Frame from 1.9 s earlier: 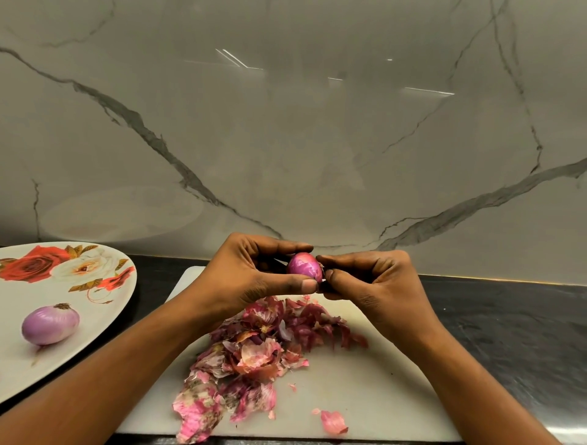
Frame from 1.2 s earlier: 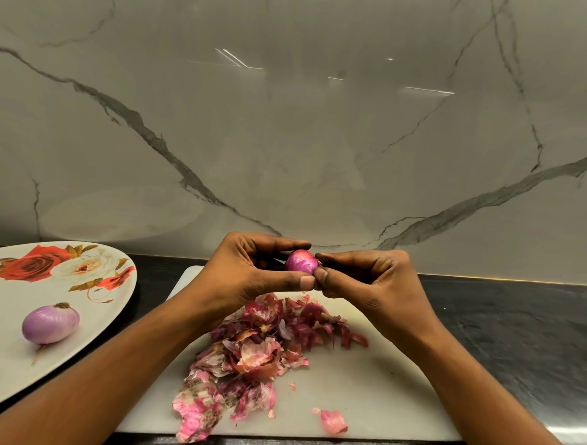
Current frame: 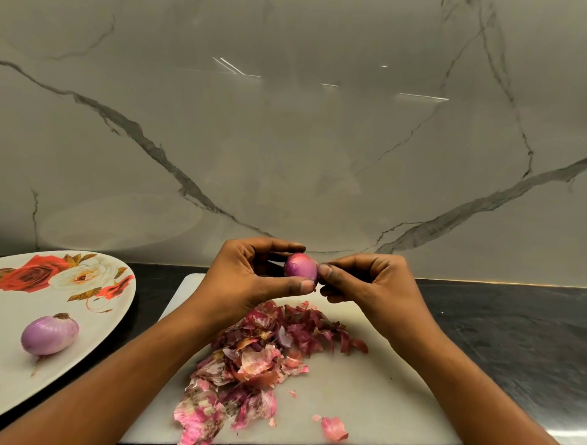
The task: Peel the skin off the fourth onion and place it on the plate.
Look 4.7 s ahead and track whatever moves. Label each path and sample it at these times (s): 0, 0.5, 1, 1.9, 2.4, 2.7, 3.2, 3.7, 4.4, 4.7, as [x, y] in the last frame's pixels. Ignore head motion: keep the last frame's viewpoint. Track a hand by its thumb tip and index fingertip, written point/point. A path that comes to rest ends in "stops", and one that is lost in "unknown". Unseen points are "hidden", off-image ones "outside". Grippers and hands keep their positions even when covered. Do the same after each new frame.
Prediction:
left hand: [305, 291]/[302, 251] [300, 283]/[303, 248] [303, 292]/[307, 251] [298, 291]/[308, 252] [296, 283]/[306, 252] [298, 267]/[308, 249] [295, 254]/[304, 260] [295, 261]/[308, 257] [294, 259]/[305, 261] [296, 265]/[307, 262]
right hand: [327, 273]/[322, 267] [329, 270]/[328, 272] [326, 276]/[322, 271] [327, 276]/[322, 264] [329, 274]/[319, 263] [330, 272]/[324, 259] [321, 280]/[316, 255] [312, 291]/[312, 261] [319, 278]/[313, 264] [315, 286]/[311, 267]

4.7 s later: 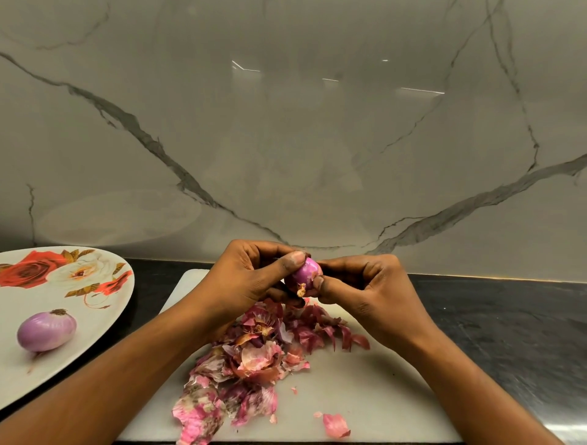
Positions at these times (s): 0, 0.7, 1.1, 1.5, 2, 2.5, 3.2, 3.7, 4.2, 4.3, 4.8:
small red onion: [305, 274] [300, 270] [302, 268] [302, 266] [301, 267] [302, 267] [300, 265] [300, 260] [306, 266] stops
left hand: [297, 260]/[308, 257] [292, 255]/[302, 253] [293, 256]/[299, 250] [293, 254]/[299, 249] [295, 259]/[296, 251] [292, 257]/[299, 251] [287, 259]/[301, 245] [285, 247]/[302, 241] [298, 263]/[310, 250] stops
right hand: [317, 282]/[312, 262] [325, 267]/[321, 265] [311, 282]/[321, 267] [319, 275]/[321, 268] [320, 275]/[317, 269] [326, 271]/[326, 271] [343, 264]/[345, 273] [319, 271]/[327, 266] [311, 288]/[314, 252] [313, 288]/[312, 253] [309, 291]/[310, 254]

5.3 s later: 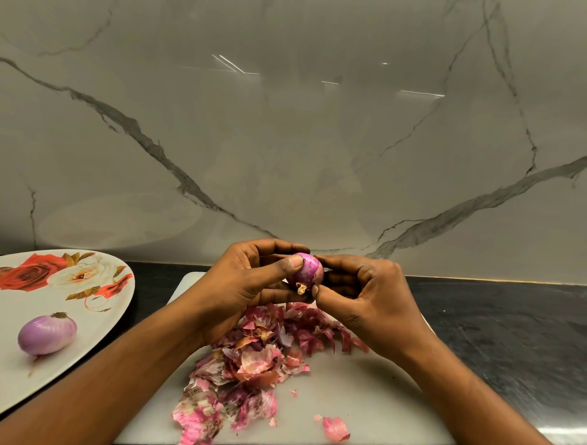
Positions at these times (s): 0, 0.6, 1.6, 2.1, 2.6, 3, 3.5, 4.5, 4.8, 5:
small red onion: [306, 271] [299, 263] [297, 260] [302, 265] [299, 263] [301, 266] [301, 265] [298, 259] stops
left hand: [297, 266]/[308, 255] [290, 255]/[296, 244] [287, 245]/[299, 250] [294, 258]/[302, 252] [290, 253]/[301, 251] [298, 268]/[296, 252] [295, 259]/[300, 249] [291, 262]/[298, 241] stops
right hand: [316, 290]/[310, 255] [314, 279]/[320, 274] [316, 287]/[318, 285] [317, 278]/[318, 275] [325, 278]/[326, 272] [311, 285]/[312, 286] [318, 275]/[313, 281] [319, 276]/[316, 265] [319, 275]/[314, 270] [316, 277]/[313, 278]

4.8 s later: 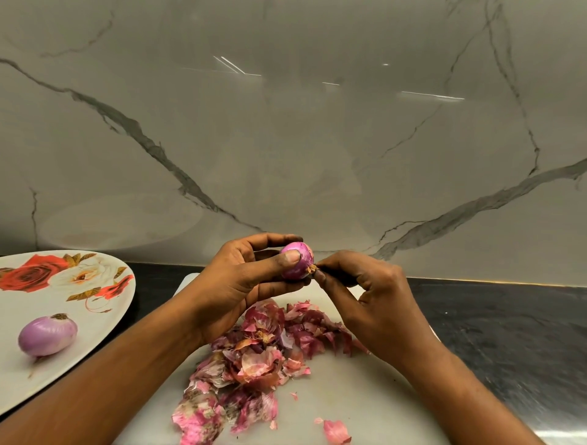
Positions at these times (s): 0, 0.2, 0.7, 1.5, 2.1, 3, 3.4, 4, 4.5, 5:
small red onion: [297, 261] [297, 262] [303, 263] [308, 270] [304, 264] [299, 270] [300, 269] [303, 273] [306, 272] [300, 266]
left hand: [292, 262]/[297, 243] [294, 265]/[298, 244] [299, 273]/[307, 244] [298, 266]/[315, 249] [293, 254]/[315, 248] [290, 245]/[307, 254] [304, 269]/[311, 253] [308, 280]/[314, 250] [305, 275]/[323, 252] [301, 269]/[313, 252]
right hand: [319, 276]/[315, 272] [316, 278]/[314, 279] [327, 268]/[319, 285] [334, 266]/[332, 287] [336, 258]/[337, 281] [324, 276]/[320, 254] [327, 272]/[322, 261] [333, 273]/[320, 273] [335, 266]/[321, 275] [339, 260]/[334, 283]

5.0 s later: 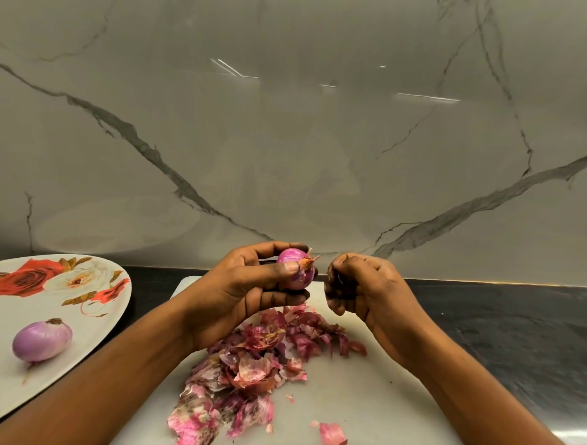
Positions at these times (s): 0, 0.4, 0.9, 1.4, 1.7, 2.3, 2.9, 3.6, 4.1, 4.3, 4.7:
left hand: [296, 271]/[309, 254] [289, 268]/[297, 254] [298, 297]/[298, 258] [295, 298]/[293, 259] [296, 302]/[294, 261] [298, 295]/[286, 252] [298, 301]/[299, 253] [296, 291]/[299, 250] [294, 292]/[301, 255] stops
right hand: [335, 262]/[329, 285] [319, 283]/[318, 278] [317, 282]/[314, 271] [316, 281]/[314, 271] [315, 289]/[314, 273] [317, 283]/[315, 286] [321, 285]/[318, 284] [321, 277]/[311, 269] [322, 288]/[311, 272] [321, 279]/[311, 271] [319, 287]/[312, 271]

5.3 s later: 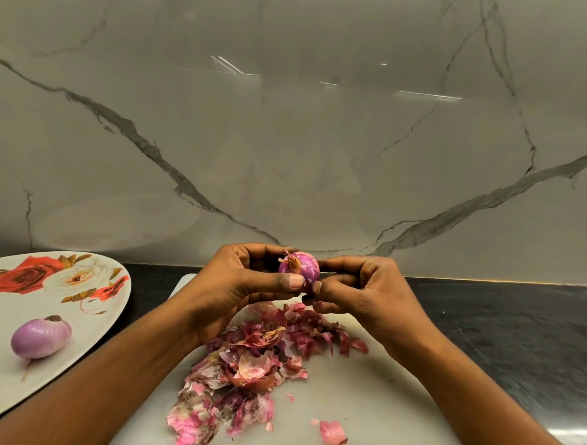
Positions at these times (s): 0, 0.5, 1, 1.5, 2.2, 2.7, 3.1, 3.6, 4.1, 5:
left hand: [295, 286]/[301, 258] [290, 263]/[303, 255] [290, 250]/[302, 256] [291, 251]/[306, 273] [295, 257]/[307, 279] [294, 253]/[308, 278] [294, 257]/[308, 276] [294, 258]/[309, 270] [292, 263]/[308, 267] [293, 259]/[307, 257]
right hand: [317, 286]/[314, 266] [324, 281]/[319, 263] [324, 276]/[318, 269] [322, 279]/[317, 258] [317, 289]/[311, 260] [316, 283]/[312, 259] [323, 284]/[315, 260] [321, 283]/[316, 257] [322, 285]/[317, 256] [324, 273]/[319, 262]

